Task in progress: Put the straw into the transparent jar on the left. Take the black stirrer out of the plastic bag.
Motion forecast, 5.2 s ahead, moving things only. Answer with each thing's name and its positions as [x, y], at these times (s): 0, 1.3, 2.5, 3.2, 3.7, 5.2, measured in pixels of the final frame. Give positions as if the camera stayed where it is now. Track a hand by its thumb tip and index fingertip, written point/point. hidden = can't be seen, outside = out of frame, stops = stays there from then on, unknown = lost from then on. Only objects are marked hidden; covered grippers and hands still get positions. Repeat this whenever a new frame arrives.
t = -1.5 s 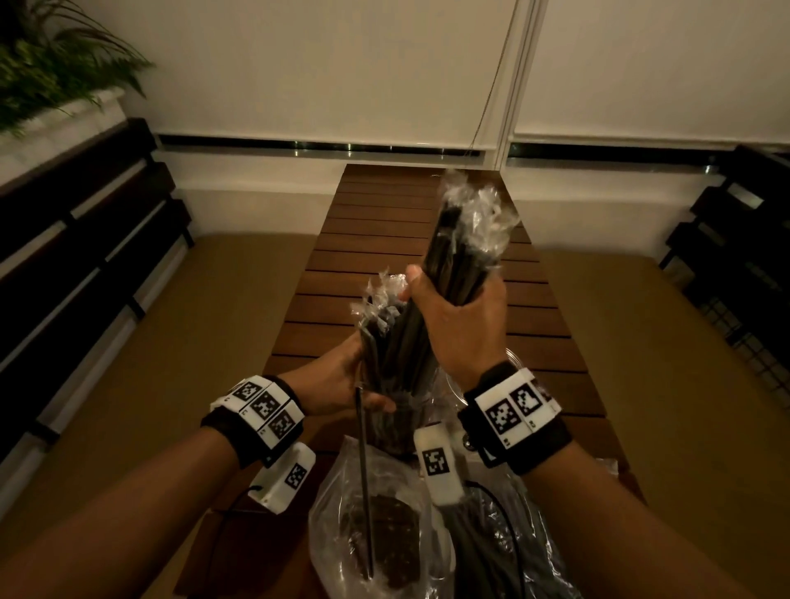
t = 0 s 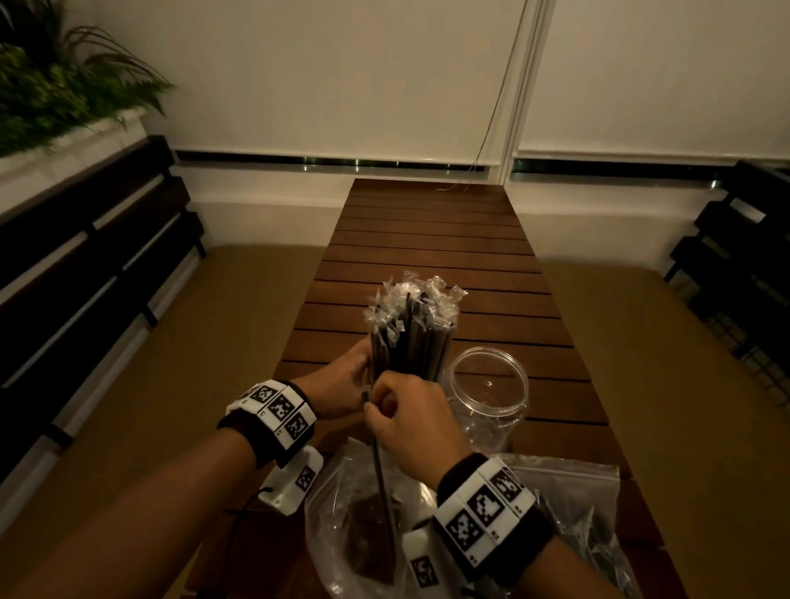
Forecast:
bundle of wrapped straws: [417, 331] [406, 337] [397, 372] [398, 354] stops
clear zip bag with printed label: [570, 519] [570, 519] [570, 519] [570, 519] [570, 519] outside
large bundle of black stirrers: [580, 546] [580, 546] [580, 546] [580, 546] [580, 546] outside
left hand: [393, 399]/[408, 336] [395, 409]/[411, 346] [399, 409]/[412, 362] [387, 414]/[394, 330] [333, 448]/[359, 447] [605, 481]/[602, 520]
right hand: [364, 402]/[369, 406] [393, 361]/[400, 337] [358, 347]/[367, 320] [386, 299]/[393, 269] [623, 564]/[631, 531] outside

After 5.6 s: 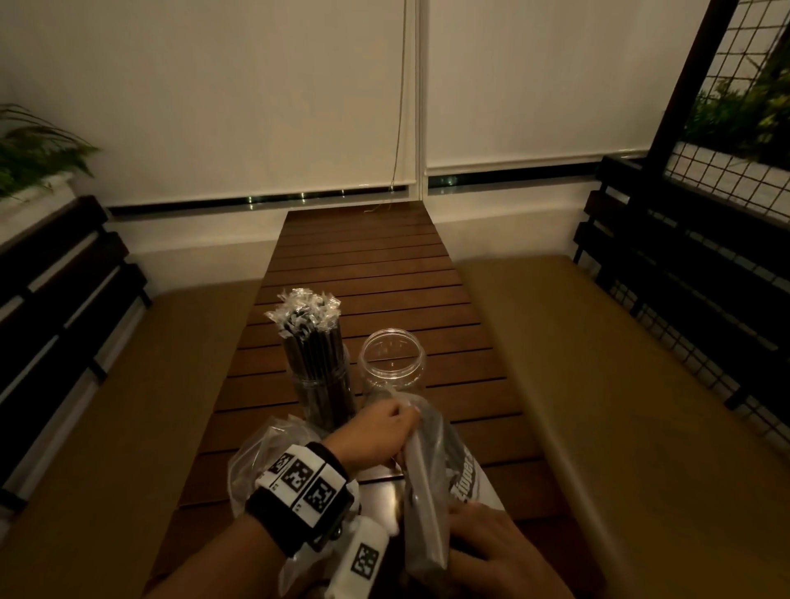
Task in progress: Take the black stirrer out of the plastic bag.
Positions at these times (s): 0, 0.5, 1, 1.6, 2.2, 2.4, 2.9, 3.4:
clear zip bag with printed label: [438, 488] [425, 489] [430, 499] [435, 524] [430, 524] [431, 519] stops
large bundle of black stirrers: [438, 500] [432, 489] [424, 492] [424, 502] [422, 508] [421, 500] stops
left hand: [417, 402]/[423, 430] [425, 399]/[413, 420] [430, 431]/[427, 437] [450, 436]/[435, 446] [445, 430]/[444, 438] [444, 432]/[442, 440] [442, 434]/[440, 439] [438, 433]/[434, 442]
right hand: outside/[397, 543] [441, 404]/[439, 413] [430, 412]/[431, 427] [434, 458]/[426, 436] [438, 459]/[434, 431] [448, 448]/[437, 431] [450, 446]/[442, 433] [452, 444]/[458, 430]

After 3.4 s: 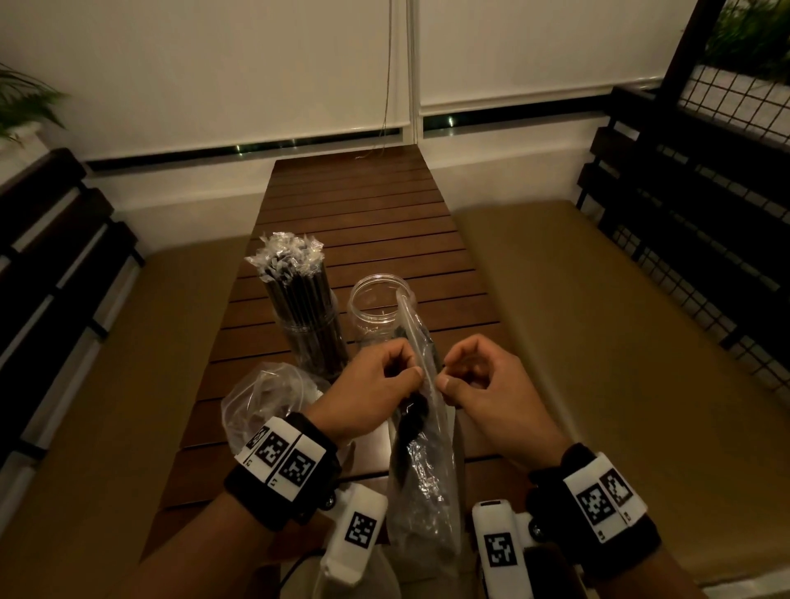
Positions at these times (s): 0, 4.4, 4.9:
clear zip bag with printed label: [425, 450] [446, 444] [445, 451]
large bundle of black stirrers: [416, 432] [453, 388] [447, 393]
left hand: [422, 369]/[419, 378] [445, 458]/[437, 428] [423, 403]/[427, 387]
right hand: [436, 379]/[443, 365] [475, 340]/[453, 326] [488, 333]/[441, 347]

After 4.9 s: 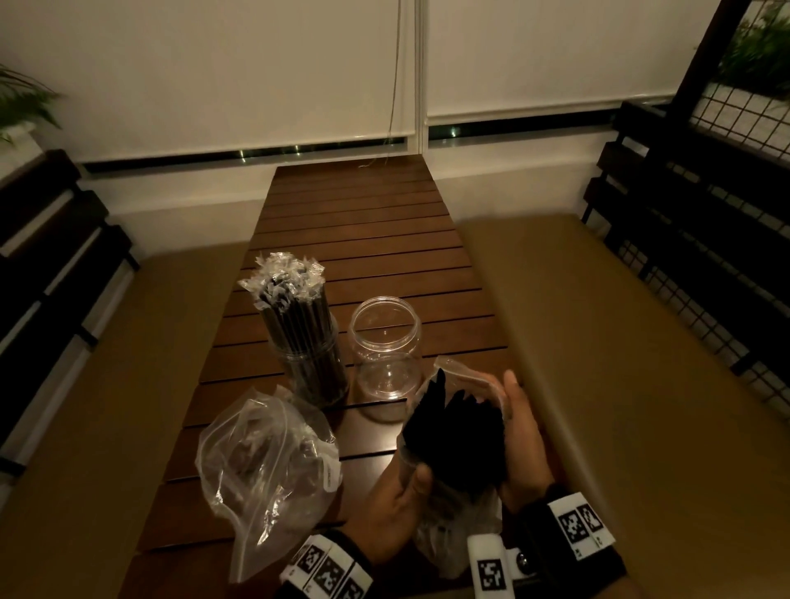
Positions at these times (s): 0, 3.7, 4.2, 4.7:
clear zip bag with printed label: [454, 506] hidden hidden [409, 512]
large bundle of black stirrers: [457, 438] hidden hidden [419, 428]

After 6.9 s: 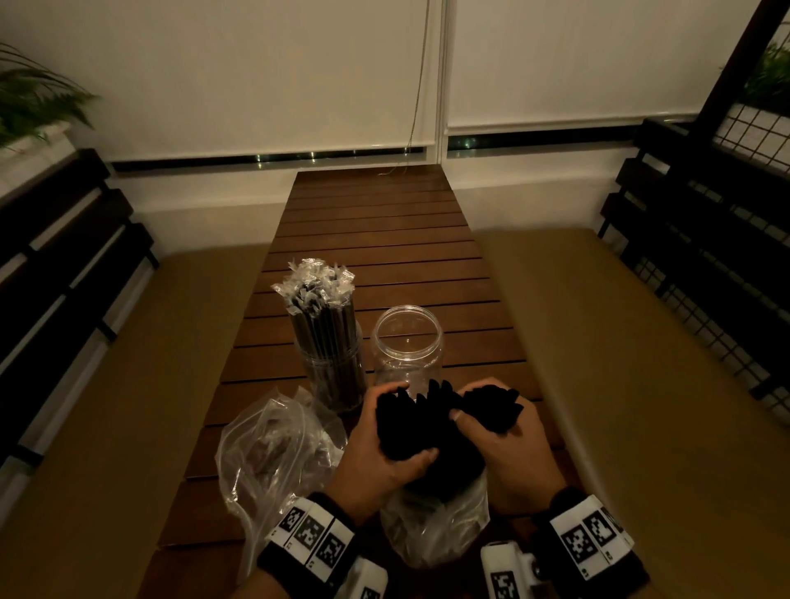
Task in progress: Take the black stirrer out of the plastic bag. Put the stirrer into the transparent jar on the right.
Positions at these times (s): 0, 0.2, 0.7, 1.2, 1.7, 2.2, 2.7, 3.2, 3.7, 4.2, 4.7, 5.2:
large bundle of black stirrers: [420, 430] [422, 431] [424, 434] [414, 431] [422, 429] [424, 426] [420, 425] [421, 423] [420, 425] [401, 425] [406, 428] [406, 432]
handful of black stirrers: [489, 410] [494, 404] [497, 397] [519, 369] [545, 274] [432, 281] [406, 331] stops
handful of black stirrers: hidden hidden hidden hidden hidden hidden hidden hidden hidden [472, 409] [460, 423] [459, 421]
left hand: [435, 457]/[407, 390] [435, 452]/[405, 390] [433, 452]/[402, 393] [430, 451]/[400, 394] [425, 449]/[397, 394] [423, 445]/[398, 392] [421, 445]/[393, 391] [420, 445]/[393, 392] [422, 448]/[394, 395] [425, 443]/[398, 398] [419, 445]/[391, 399] [423, 453]/[405, 397]
right hand: [453, 414]/[456, 405] [458, 403]/[465, 393] [463, 385]/[470, 378] [499, 323]/[508, 318] [544, 224]/[549, 213] [415, 249]/[418, 235] [406, 273]/[408, 258] [485, 264]/[479, 267] [436, 453]/[432, 393] [444, 403]/[449, 389] [430, 440]/[429, 415] [434, 437]/[431, 398]

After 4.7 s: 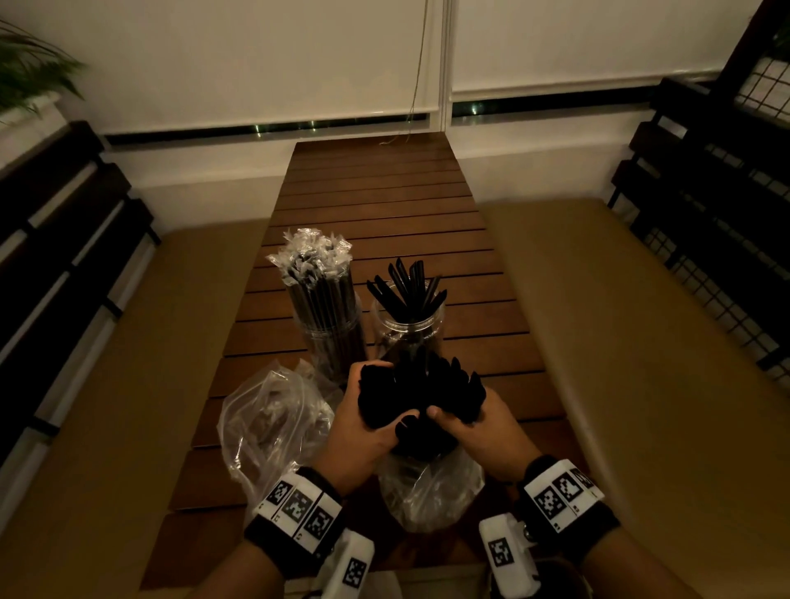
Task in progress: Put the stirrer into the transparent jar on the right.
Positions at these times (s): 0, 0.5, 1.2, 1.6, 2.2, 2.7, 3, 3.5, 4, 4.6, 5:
handful of black stirrers: [459, 393] [458, 390] [471, 374] [500, 333] [440, 238] [431, 290] [431, 290] [431, 290] [425, 295] hidden hidden
left hand: [418, 414]/[390, 370] [422, 422]/[404, 368] [423, 429]/[411, 388] [419, 426]/[409, 384] [419, 418]/[408, 377] [421, 418]/[407, 377] [418, 419]/[409, 381] [415, 427]/[409, 394] [418, 420]/[412, 386] [418, 423]/[407, 363] [415, 412]/[398, 371]
right hand: [429, 409]/[429, 385] [433, 407]/[430, 368] [446, 371]/[441, 359] [482, 298]/[486, 292] [419, 213]/[423, 202] [411, 248]/[417, 214] [511, 291]/[502, 274] [509, 325]/[505, 298] [417, 267]/[402, 250] [430, 432]/[424, 344] [423, 402]/[419, 389]

